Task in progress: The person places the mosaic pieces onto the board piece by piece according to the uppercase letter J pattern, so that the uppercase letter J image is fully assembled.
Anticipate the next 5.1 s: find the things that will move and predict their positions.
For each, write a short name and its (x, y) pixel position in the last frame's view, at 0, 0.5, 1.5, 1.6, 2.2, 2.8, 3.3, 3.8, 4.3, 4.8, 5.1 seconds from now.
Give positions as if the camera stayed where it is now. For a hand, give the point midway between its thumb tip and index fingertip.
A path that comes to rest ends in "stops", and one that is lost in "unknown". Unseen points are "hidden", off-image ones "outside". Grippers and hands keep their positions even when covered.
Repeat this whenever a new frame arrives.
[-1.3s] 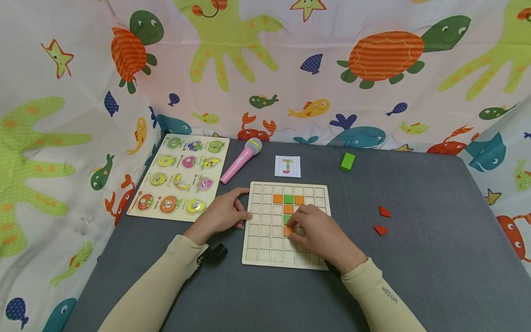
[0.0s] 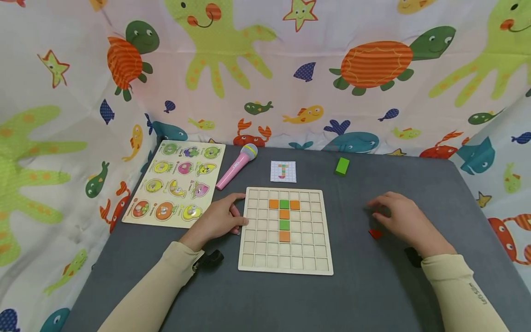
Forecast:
red quarter-circle mosaic tile: (378, 215) (377, 215) (361, 214) (358, 214) (308, 225) (287, 243) (283, 247) stops
right hand: (370, 212) (377, 213) (360, 214) (357, 214) (308, 228) (287, 245) (284, 248) (284, 248) (285, 247) (297, 241) (324, 240)

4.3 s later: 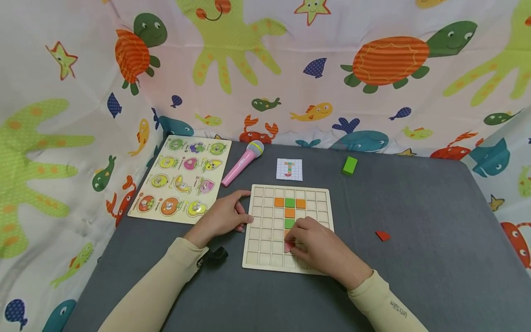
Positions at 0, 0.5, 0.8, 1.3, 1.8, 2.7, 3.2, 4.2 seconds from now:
red quarter-circle mosaic tile: (383, 235) (383, 235) (383, 235) (383, 235) (382, 234) (364, 225) (333, 218) (279, 244)
right hand: (291, 246) (302, 240) (330, 241) (377, 246) (385, 243) (364, 229) (334, 222) (281, 243)

